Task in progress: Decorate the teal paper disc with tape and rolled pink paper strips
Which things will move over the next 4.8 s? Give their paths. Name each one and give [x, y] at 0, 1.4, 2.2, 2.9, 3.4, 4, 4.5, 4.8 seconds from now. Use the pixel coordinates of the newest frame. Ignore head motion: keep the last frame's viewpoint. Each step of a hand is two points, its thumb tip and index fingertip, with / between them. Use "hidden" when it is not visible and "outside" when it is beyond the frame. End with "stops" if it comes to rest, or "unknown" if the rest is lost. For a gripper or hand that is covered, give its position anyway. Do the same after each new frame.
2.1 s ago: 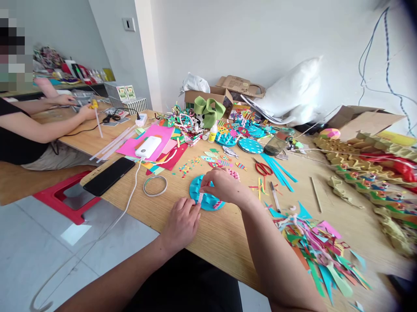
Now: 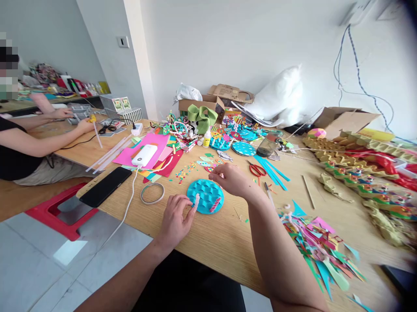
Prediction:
light pink rolled paper strip: hidden [237, 169] [215, 183] [213, 182] [209, 182] [208, 182] [209, 175] [213, 174]
left hand: [194, 207]/[194, 207] [201, 165]/[201, 165] [211, 172]/[212, 173] [215, 174]/[215, 175] [213, 172]/[213, 175] [213, 173]/[213, 175] [209, 169]/[209, 170] [211, 169]/[211, 165]
right hand: [211, 175]/[212, 181] [240, 175]/[241, 179] [211, 176]/[216, 179] [210, 169]/[213, 172] [210, 167]/[212, 170] [210, 165]/[213, 170] [208, 182]/[210, 185] [215, 182]/[216, 184]

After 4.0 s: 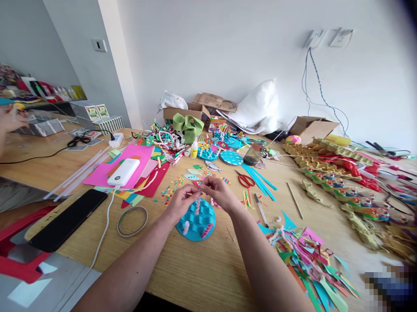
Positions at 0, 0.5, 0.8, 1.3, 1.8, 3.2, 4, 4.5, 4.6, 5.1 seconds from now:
light pink rolled paper strip: [197, 205] [198, 195] [203, 193] [217, 207] stops
left hand: [202, 193]/[202, 194] [197, 189]/[197, 188] [199, 189]/[200, 183] [201, 191]/[201, 187] [202, 191]/[202, 188] [211, 213]/[214, 212] [215, 217]/[215, 215] [214, 216]/[215, 216] stops
right hand: [198, 185]/[202, 189] [197, 203]/[199, 206] [205, 203]/[206, 205] [214, 213]/[219, 216] [215, 214]/[222, 217] [217, 214]/[218, 219] [219, 215]/[219, 217] [218, 217]/[216, 217] [219, 216]/[218, 216] [220, 205]/[221, 207]

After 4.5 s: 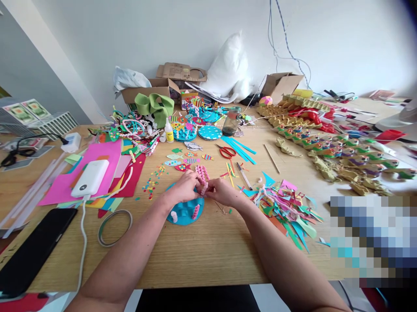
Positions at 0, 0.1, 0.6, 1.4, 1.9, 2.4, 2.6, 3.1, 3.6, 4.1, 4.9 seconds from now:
right hand: [205, 196]/[203, 196] [205, 195]/[205, 195] [203, 185]/[205, 187] [202, 185]/[204, 188] [201, 185]/[204, 186] [201, 184]/[203, 188] [200, 183]/[202, 188] [199, 186]/[201, 187] [203, 180]/[208, 184] stops

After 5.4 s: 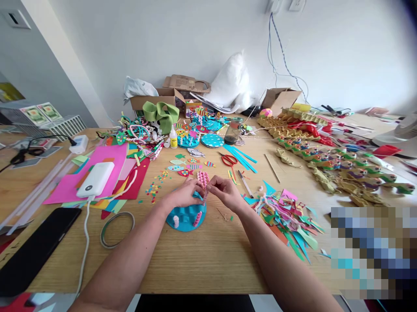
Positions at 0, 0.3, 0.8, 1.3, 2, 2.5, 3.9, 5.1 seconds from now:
bright pink rolled paper strip: hidden hidden [209, 182] [209, 180] [195, 169] [190, 174] [191, 180] [185, 174]
left hand: [203, 203]/[205, 200] [198, 196]/[203, 195] [194, 178]/[198, 174] [187, 174]/[191, 170] [192, 170]/[195, 169] [194, 174]/[193, 177] [190, 170]/[191, 169] [187, 168]/[186, 168]
right hand: [206, 185]/[209, 191] [207, 183]/[209, 190] [214, 179]/[214, 183] [214, 184]/[216, 187] [193, 175]/[195, 180] [190, 163]/[190, 165] [188, 165]/[191, 168] [205, 181]/[206, 175]

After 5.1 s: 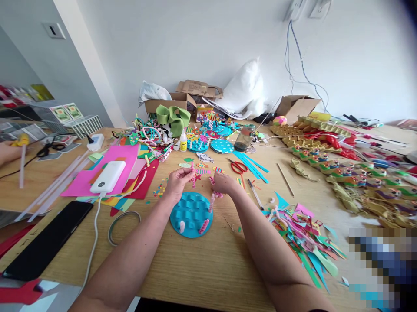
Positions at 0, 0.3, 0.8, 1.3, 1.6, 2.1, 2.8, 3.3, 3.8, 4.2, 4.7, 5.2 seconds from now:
teal paper disc: [192, 215] [192, 215] [192, 215] [192, 214] [191, 208] [193, 203] stops
bright pink rolled paper strip: [194, 179] [195, 179] [201, 176] [204, 188] [205, 180] [215, 161] [193, 178] [196, 178] [196, 183] [194, 185] stops
bunch of pink rolled strips: [216, 187] [223, 192] [223, 192] [223, 192] [223, 192] [223, 192] [223, 192] [223, 192] [223, 192] [223, 192] hidden hidden
left hand: [197, 173]/[195, 173] [198, 174]/[196, 173] [198, 178]/[197, 169] [173, 198]/[179, 185] [172, 195]/[177, 184] [180, 184]/[181, 176] [195, 186]/[195, 185] [195, 189]/[195, 188] [197, 194]/[198, 192] [195, 195]/[196, 194] stops
right hand: [213, 187]/[214, 181] [206, 179]/[210, 177] [200, 181]/[203, 183] [199, 192]/[204, 194] [199, 185]/[204, 188] [207, 165]/[209, 170] [192, 180]/[196, 179] [196, 171]/[197, 173] [197, 177]/[200, 179] [193, 179]/[196, 181] [195, 182]/[198, 185] [198, 183]/[197, 185]

